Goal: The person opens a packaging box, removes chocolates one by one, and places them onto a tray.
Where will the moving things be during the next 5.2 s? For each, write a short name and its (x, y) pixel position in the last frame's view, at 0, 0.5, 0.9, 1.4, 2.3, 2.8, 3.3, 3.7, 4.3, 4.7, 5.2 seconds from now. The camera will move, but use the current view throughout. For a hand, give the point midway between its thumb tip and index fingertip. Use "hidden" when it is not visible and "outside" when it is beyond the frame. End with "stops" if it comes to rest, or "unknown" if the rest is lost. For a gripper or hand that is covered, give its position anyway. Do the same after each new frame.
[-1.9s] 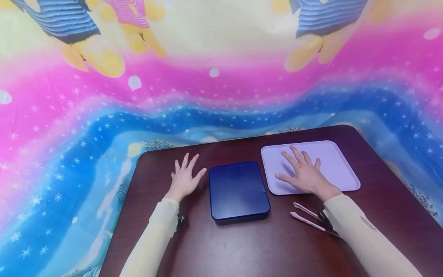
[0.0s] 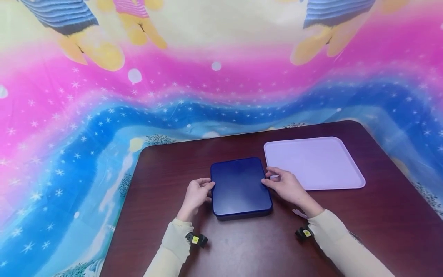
dark blue square tin lid: (241, 185) (240, 185) (241, 185) (240, 185) (240, 182) (239, 175) (238, 171) (238, 172) (239, 171) (238, 170) (235, 170)
left hand: (215, 182) (215, 183) (215, 184) (215, 184) (214, 179) (213, 174) (213, 170) (212, 170) (210, 167) (209, 168) (205, 168)
right hand: (267, 173) (265, 177) (266, 178) (266, 178) (267, 174) (267, 168) (268, 163) (268, 163) (269, 161) (270, 163) (267, 166)

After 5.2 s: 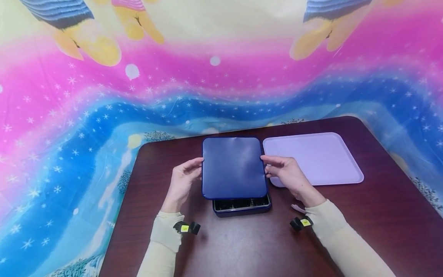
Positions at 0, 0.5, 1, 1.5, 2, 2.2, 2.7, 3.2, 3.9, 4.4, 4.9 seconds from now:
dark blue square tin lid: (234, 167) (230, 168) (230, 159) (232, 135) (232, 123) (231, 122) (230, 127) (231, 133) (233, 139) (234, 143) (234, 149)
left hand: (204, 164) (200, 163) (200, 156) (205, 142) (208, 131) (208, 130) (210, 134) (211, 141) (215, 147) (215, 151) (215, 156)
right hand: (266, 162) (262, 164) (261, 154) (261, 134) (261, 119) (259, 118) (257, 123) (257, 132) (258, 139) (258, 143) (256, 152)

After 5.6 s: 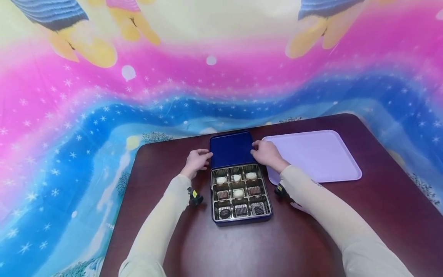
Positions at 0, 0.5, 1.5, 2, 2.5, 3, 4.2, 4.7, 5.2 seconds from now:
pale pink tongs: (299, 207) (299, 207) (299, 207) (299, 207) (299, 207) (299, 207) (306, 204) (306, 199) (299, 187)
left hand: (212, 152) (207, 149) (203, 170) (207, 180) (211, 183) (213, 187) (213, 192) (214, 195) (214, 197)
right hand: (254, 147) (262, 143) (286, 167) (300, 186) (313, 200) (319, 212) (316, 212) (316, 209) (310, 198)

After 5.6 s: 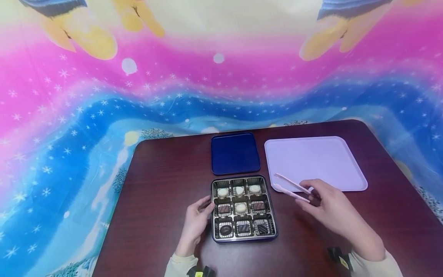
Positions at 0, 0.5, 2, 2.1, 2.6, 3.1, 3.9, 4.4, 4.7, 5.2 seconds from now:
pale pink tongs: (294, 189) (275, 182) (236, 184) (234, 185) (231, 186) (227, 188) (224, 191) (222, 192) stops
right hand: (302, 195) (285, 187) (244, 185) (243, 186) (242, 189) (239, 190) (232, 187) (226, 192) stops

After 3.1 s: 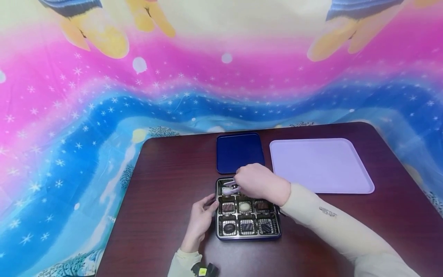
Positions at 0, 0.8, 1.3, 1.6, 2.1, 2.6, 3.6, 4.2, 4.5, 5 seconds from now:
pale pink tongs: (232, 186) (228, 189) (226, 190) (226, 190) (225, 191) (228, 189) (236, 176) (257, 152) (272, 142) (289, 134)
oval white chocolate: (226, 190) (226, 190) (226, 190) (226, 191) (225, 192) (225, 190) (228, 180) (245, 154) (260, 143) (279, 135)
right hand: (244, 189) (236, 186) (230, 191) (229, 191) (229, 192) (231, 189) (247, 177) (265, 156) (279, 146) (297, 137)

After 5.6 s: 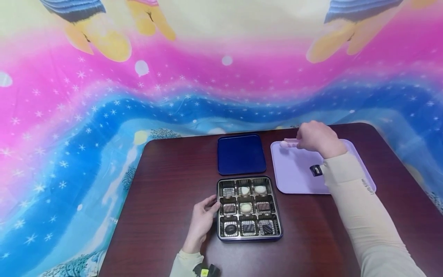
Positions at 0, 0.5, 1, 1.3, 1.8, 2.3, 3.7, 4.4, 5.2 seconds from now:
pale pink tongs: (292, 143) (290, 146) (289, 150) (289, 150) (290, 150) (290, 147) (273, 151) (261, 169) (252, 184)
right hand: (300, 146) (297, 149) (297, 150) (297, 151) (297, 150) (297, 149) (281, 156) (270, 172) (264, 187)

